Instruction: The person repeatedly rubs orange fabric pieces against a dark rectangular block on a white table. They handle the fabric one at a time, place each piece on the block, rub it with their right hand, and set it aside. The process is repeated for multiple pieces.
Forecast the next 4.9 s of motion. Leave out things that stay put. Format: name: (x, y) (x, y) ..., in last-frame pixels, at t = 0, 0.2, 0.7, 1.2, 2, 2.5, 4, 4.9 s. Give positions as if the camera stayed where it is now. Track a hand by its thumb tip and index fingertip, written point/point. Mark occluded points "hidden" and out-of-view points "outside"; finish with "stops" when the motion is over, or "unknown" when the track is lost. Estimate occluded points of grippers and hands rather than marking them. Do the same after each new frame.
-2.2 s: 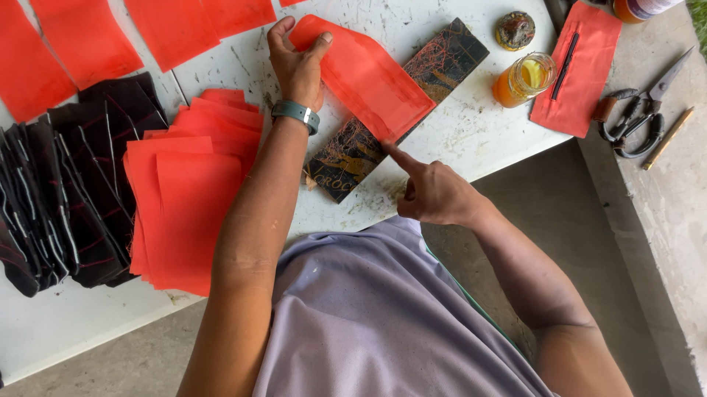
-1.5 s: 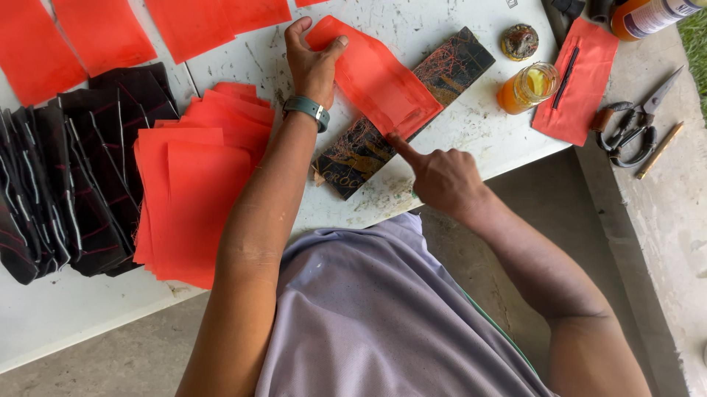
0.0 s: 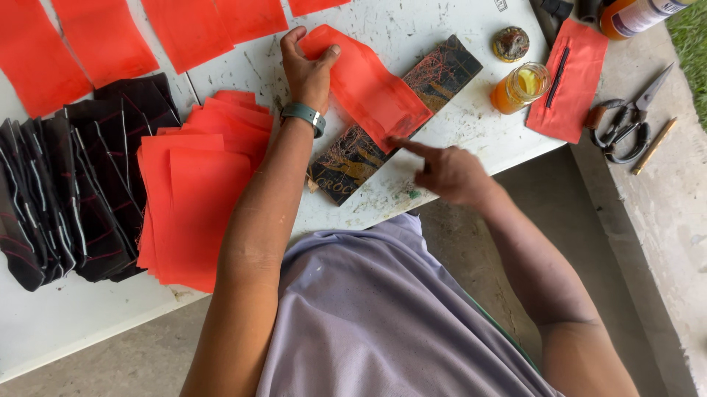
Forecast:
orange fabric piece: (368, 90) (371, 93) (409, 59) (333, 13) outside (334, 8) stops
orange fabric piece: (207, 215) (207, 215) (207, 215) hidden hidden hidden (335, 172) (384, 113)
left hand: (334, 48)/(306, 29) (338, 46)/(305, 25) (393, 51)/outside outside outside outside (300, 215)/(284, 163) (354, 131)/(328, 101)
right hand: (418, 177)/(394, 137) (442, 163)/(429, 136) (472, 122)/(488, 55) (458, 118)/(475, 69) (439, 120)/(459, 79) (433, 122)/(451, 79) (389, 149)/(388, 84) (435, 96)/(458, 59)

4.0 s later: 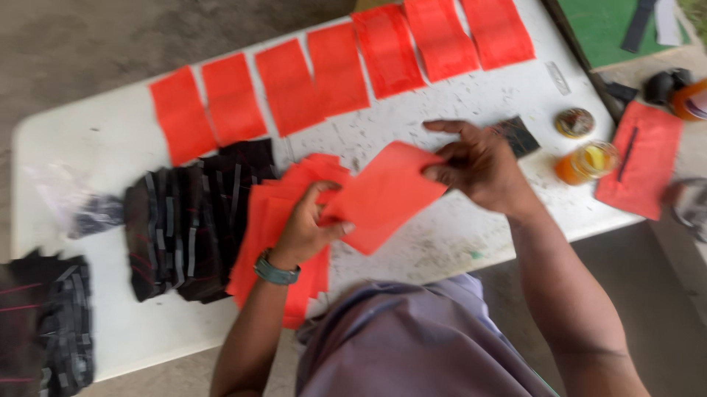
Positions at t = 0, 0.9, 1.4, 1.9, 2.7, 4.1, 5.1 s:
orange fabric piece: (384, 195) (433, 150) (436, 148) (438, 155) stops
left hand: (352, 224)/(343, 184) (403, 163)/(383, 141) (403, 183)/(381, 140) (403, 172)/(377, 137) (395, 182)/(378, 145) (393, 173)/(377, 136) (391, 169)/(372, 138)
right hand: (424, 171)/(425, 123) (478, 136)/(500, 105) (479, 133)/(505, 92) (618, 165)/(597, 137) (535, 219)/(533, 142) (526, 168)/(515, 129) (527, 219)/(513, 148)

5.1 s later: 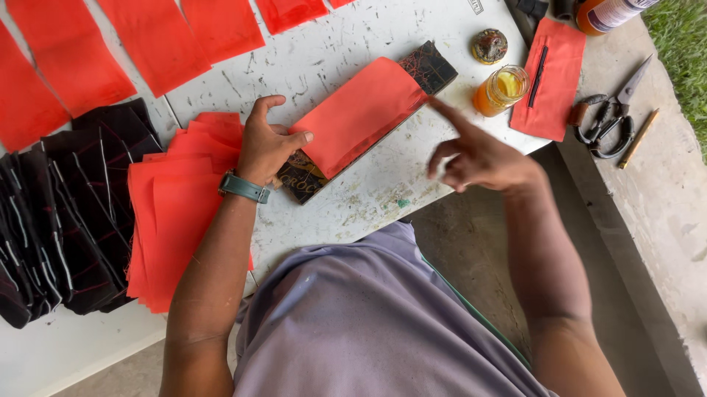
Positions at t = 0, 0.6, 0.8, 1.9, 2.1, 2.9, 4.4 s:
orange fabric piece: (359, 117) (363, 107) (365, 114) (436, 135) (455, 69) (622, 173) (352, 78)
left hand: (310, 136)/(283, 100) (313, 130)/(287, 93) (314, 117)/(291, 82) (461, 114)/(454, 83) (446, 64)/(446, 44) (584, 152)/(589, 134) (312, 36)/(308, 41)
right hand: (456, 181)/(439, 103) (365, 220)/(334, 158) (372, 206)/(350, 148) (457, 128)/(465, 67) (468, 136)/(474, 77) (542, 125)/(535, 84) (391, 193)/(385, 119)

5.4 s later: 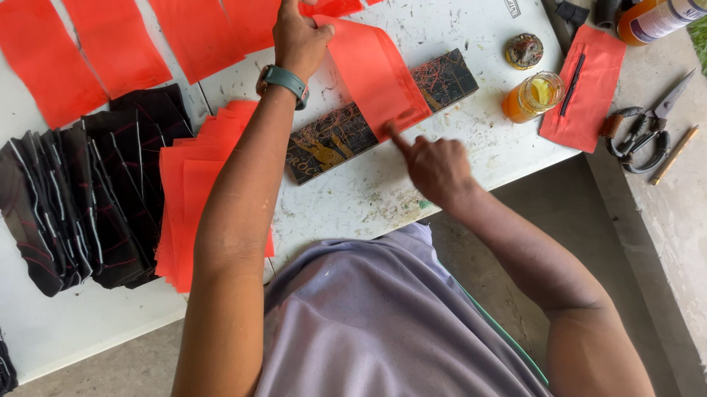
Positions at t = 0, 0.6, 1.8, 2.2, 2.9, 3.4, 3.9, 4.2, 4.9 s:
orange fabric piece: (376, 77) (379, 88) (527, 15) (388, 93) (370, 101) (369, 110) (381, 112) stops
left hand: (326, 28)/(310, 4) (334, 44)/(342, 42) outside (351, 126)/(346, 105) (335, 141)/(327, 113) (327, 131)/(310, 93) (335, 136)/(316, 102) (333, 134)/(311, 99) (330, 130)/(309, 96)
right hand: (415, 155)/(384, 125) (438, 138)/(420, 105) (565, 125)/(537, 101) (568, 136)/(555, 107) (403, 187)/(388, 114) (433, 141)/(436, 110) (532, 123)/(535, 102) (472, 169)/(471, 88) (369, 214)/(347, 151)

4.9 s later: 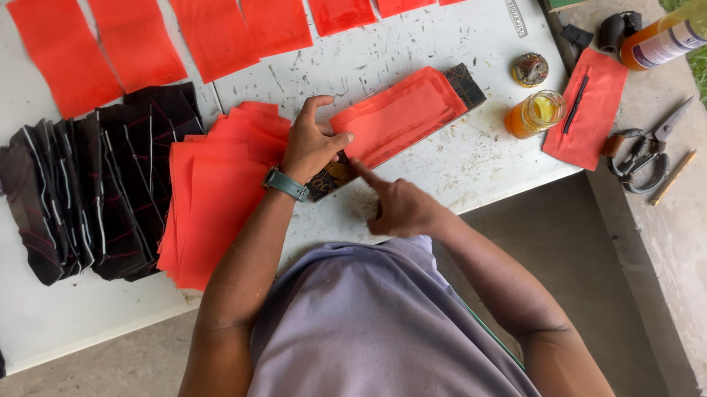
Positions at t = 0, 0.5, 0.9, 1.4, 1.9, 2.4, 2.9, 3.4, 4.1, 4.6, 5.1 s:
orange fabric piece: (399, 116) (399, 120) (400, 121) (403, 120) (398, 122) (421, 118) (431, 121) (566, 157) (391, 99) (379, 100) (376, 97)
left hand: (349, 136)/(329, 101) (350, 137)/(331, 101) (350, 137)/(333, 103) (354, 135)/(334, 96) (411, 99)/(397, 68) (435, 87)/(438, 60) (435, 121)/(440, 83) (536, 177)/(541, 84) (361, 52)/(334, 37) (345, 56)/(318, 47) (342, 54)/(315, 45)
right hand: (384, 221)/(365, 157) (433, 185)/(432, 122) (400, 201)/(392, 144) (408, 190)/(385, 149) (464, 156)/(448, 115) (422, 179)/(409, 144) (475, 119)/(494, 65) (531, 125)/(559, 81) (552, 144)/(571, 115) (563, 163)/(576, 137) (426, 196)/(424, 128)

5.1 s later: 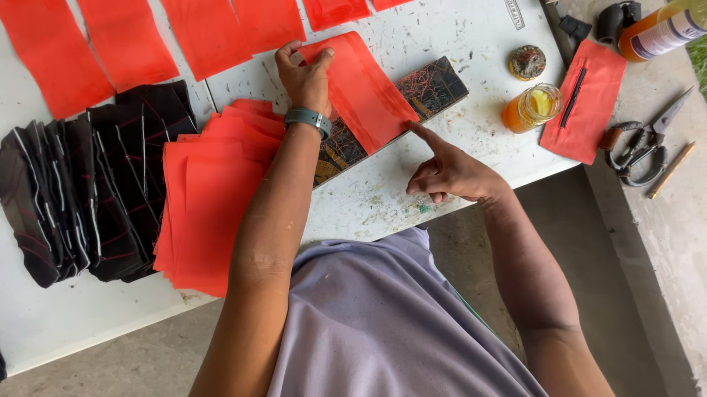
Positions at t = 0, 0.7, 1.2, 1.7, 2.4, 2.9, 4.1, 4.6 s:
orange fabric piece: (362, 93) (361, 92) (363, 92) (358, 105) (285, 47) outside outside outside
dark patterned rectangular block: (378, 125) (378, 125) (378, 125) (378, 125) (372, 127) (344, 106) (321, 103) (333, 113)
left hand: (325, 49)/(299, 41) (331, 49)/(304, 39) (333, 48)/(304, 38) (333, 59)/(304, 46) (263, 6)/outside outside (164, 131)/(129, 133) (165, 167)/(156, 163)
right hand: (408, 194)/(407, 124) (402, 182)/(377, 129) (404, 180)/(375, 136) (415, 159)/(405, 130) (445, 133)/(449, 68) (411, 112)/(420, 59) (286, 110)/(283, 53) (214, 168)/(205, 91)

